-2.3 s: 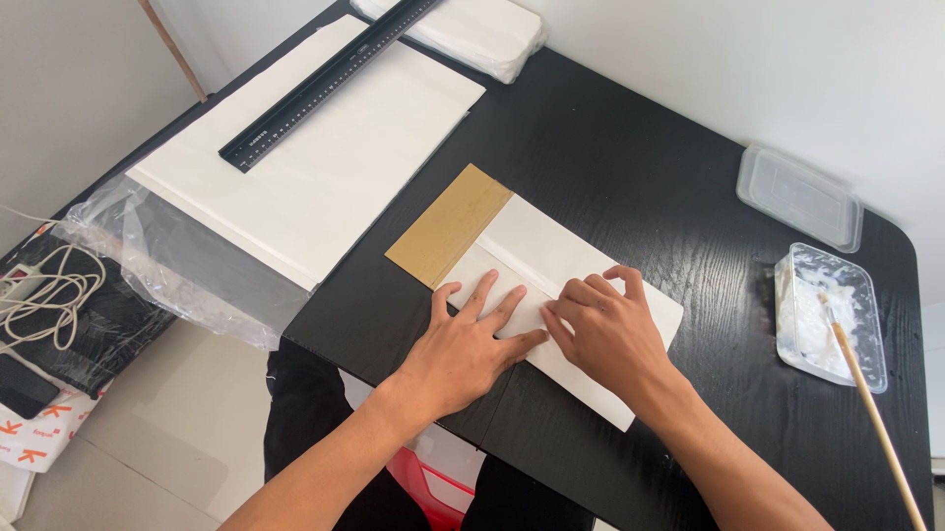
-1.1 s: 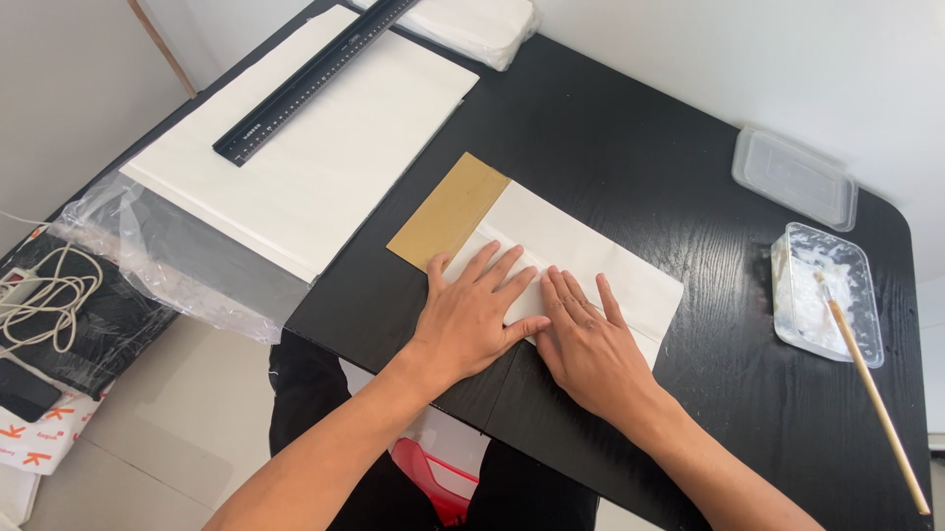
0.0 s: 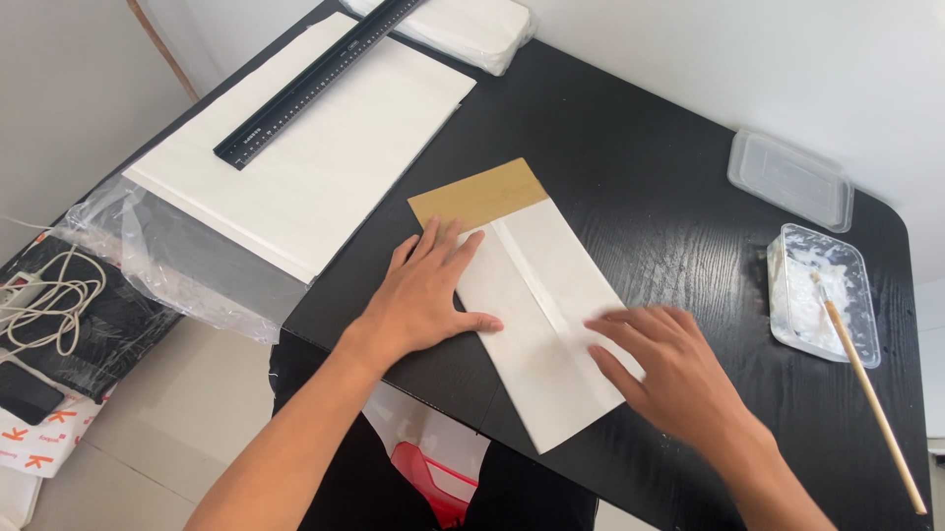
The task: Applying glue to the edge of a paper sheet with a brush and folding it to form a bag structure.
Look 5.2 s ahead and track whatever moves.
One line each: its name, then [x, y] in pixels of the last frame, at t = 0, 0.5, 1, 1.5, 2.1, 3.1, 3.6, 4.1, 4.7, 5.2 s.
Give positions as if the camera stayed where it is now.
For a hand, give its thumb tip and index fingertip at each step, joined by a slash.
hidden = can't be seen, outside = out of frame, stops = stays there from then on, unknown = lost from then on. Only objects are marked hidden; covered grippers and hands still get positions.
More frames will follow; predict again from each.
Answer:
white paper bag with brown cardboard insert: [529, 292] [535, 328] [537, 301] stops
left hand: [502, 322]/[477, 234] [476, 310]/[491, 249] [493, 323]/[535, 320] [482, 289]/[526, 292] [474, 265]/[517, 261] [487, 310]/[533, 323] [478, 240]/[516, 232] [494, 362]/[540, 375] [512, 354]/[534, 325] [510, 322]/[522, 313]
right hand: [594, 355]/[588, 327] [530, 271]/[511, 254] [537, 242]/[514, 230] [537, 241]/[520, 222] [538, 241]/[526, 218] stops

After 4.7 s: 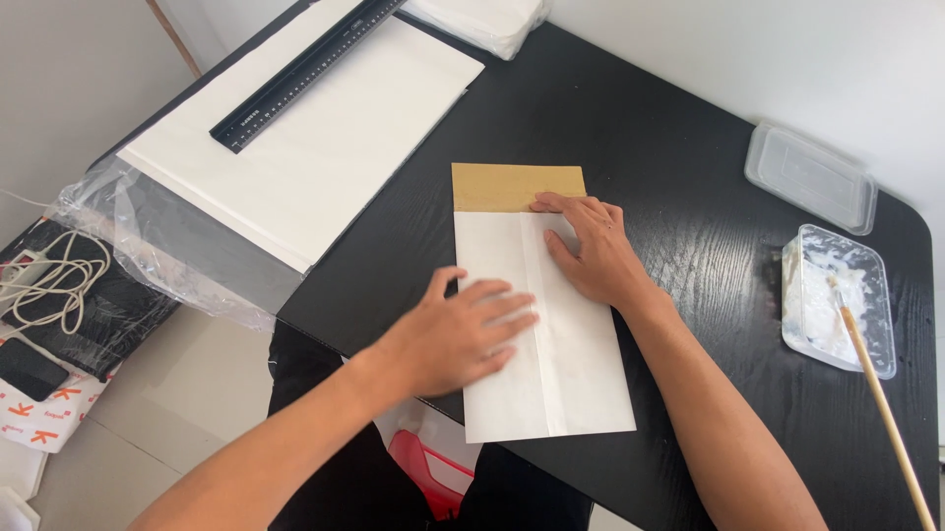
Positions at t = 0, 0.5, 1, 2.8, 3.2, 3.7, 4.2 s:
left hand: [510, 352]/[534, 323] [510, 319]/[522, 310] [487, 306]/[498, 296] unknown

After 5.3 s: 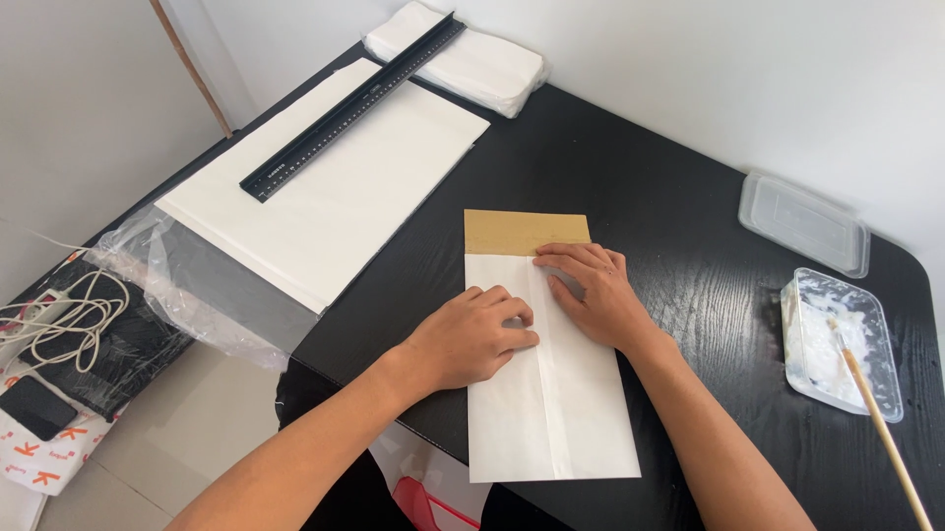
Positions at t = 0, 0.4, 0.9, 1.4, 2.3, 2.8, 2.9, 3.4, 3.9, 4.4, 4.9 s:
white paper bag with brown cardboard insert: [542, 336] [541, 334] [540, 333] [541, 333] [539, 332] [538, 331] [539, 333] [541, 332] [542, 331] [537, 320] [526, 309]
left hand: [511, 343]/[530, 342] [505, 338]/[528, 347] [493, 340]/[527, 356] [498, 349]/[530, 360] [533, 459]/[534, 460] [511, 408]/[538, 415] [490, 361]/[524, 365] [502, 282]/[529, 280] [503, 335]/[533, 352] [499, 341]/[524, 347] [497, 336]/[524, 331]
right hand: [548, 279]/[535, 264] [550, 281]/[532, 261] [550, 281]/[532, 261] [551, 281]/[533, 261] [556, 280]/[531, 261] [553, 280]/[532, 260] [549, 279]/[534, 257] [549, 280]/[539, 248] [552, 277]/[539, 249] [571, 264]/[560, 240] [590, 408]/[569, 388]

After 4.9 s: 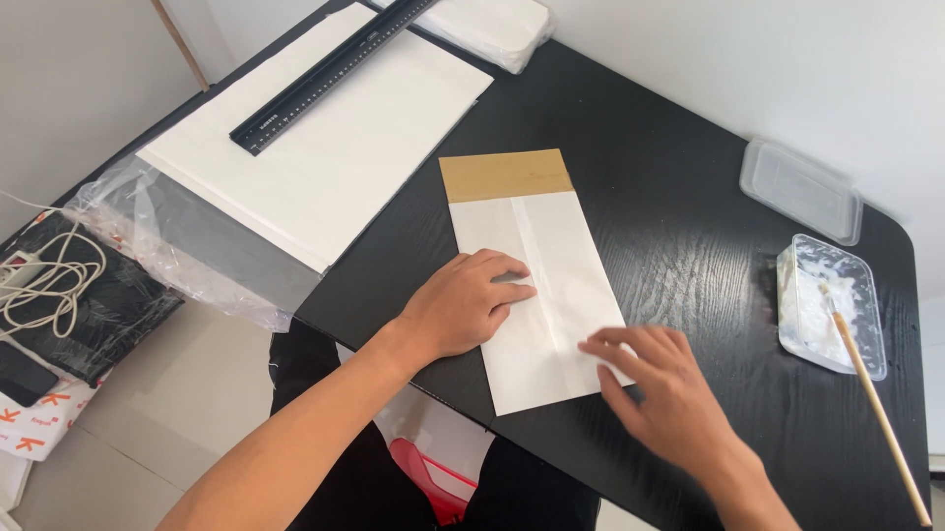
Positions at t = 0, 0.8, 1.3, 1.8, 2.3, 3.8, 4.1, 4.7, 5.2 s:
left hand: [504, 299]/[531, 294] [500, 296]/[527, 293] [491, 295]/[522, 291] [482, 296]/[502, 316] [449, 314]/[485, 318] [548, 353]/[538, 319] [526, 351]/[514, 330] [478, 332]/[471, 342] [479, 322]/[472, 334]
right hand: [599, 369]/[579, 349] [523, 462]/[536, 405] [493, 442]/[521, 379] [490, 438]/[517, 376] [485, 440]/[508, 384] [470, 448]/[500, 383] [471, 448]/[499, 383] [468, 451]/[495, 382] [460, 445]/[496, 392]

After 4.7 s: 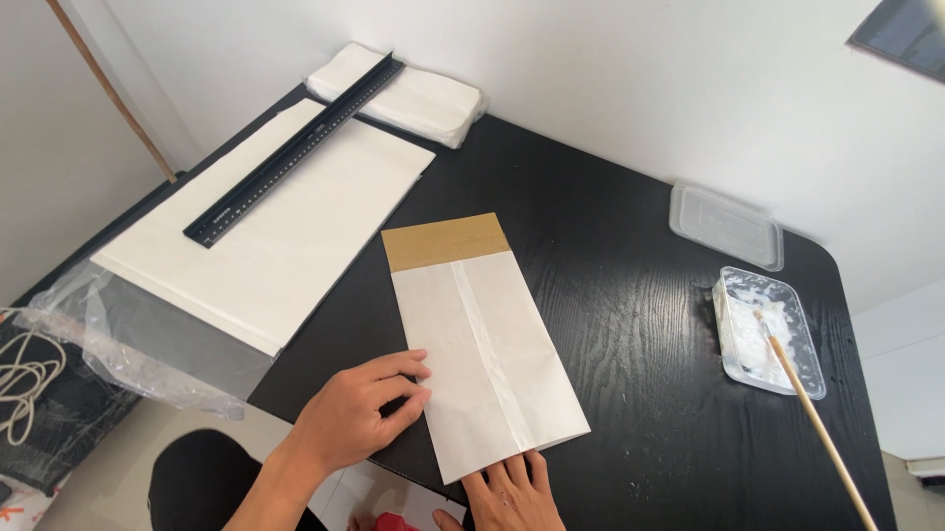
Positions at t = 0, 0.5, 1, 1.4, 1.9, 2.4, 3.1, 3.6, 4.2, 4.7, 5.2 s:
right hand: [436, 519]/[457, 442] [422, 515]/[457, 452] [438, 505]/[461, 437] [442, 499]/[467, 433] [441, 498]/[469, 433] [443, 505]/[466, 432] [442, 511]/[464, 438] stops

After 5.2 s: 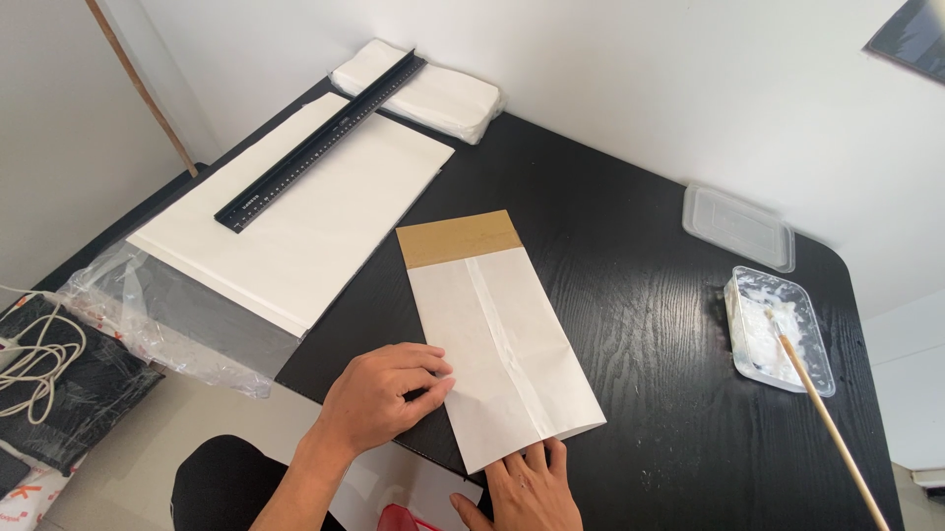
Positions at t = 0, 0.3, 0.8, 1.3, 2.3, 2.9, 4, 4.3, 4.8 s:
left hand: [447, 380]/[439, 391] [454, 389]/[453, 391] [457, 388]/[456, 385] [455, 386]/[457, 385] [456, 385]/[456, 386] [445, 374]/[439, 379] [447, 378]/[426, 398] [451, 381]/[443, 388] [453, 383]/[452, 384]
right hand: [453, 500]/[481, 428] [453, 498]/[479, 429] [453, 496]/[481, 424] [455, 496]/[480, 421] [456, 488]/[482, 428] [455, 483]/[482, 435] [455, 483]/[486, 440] [454, 482]/[483, 430] [451, 481]/[483, 400]

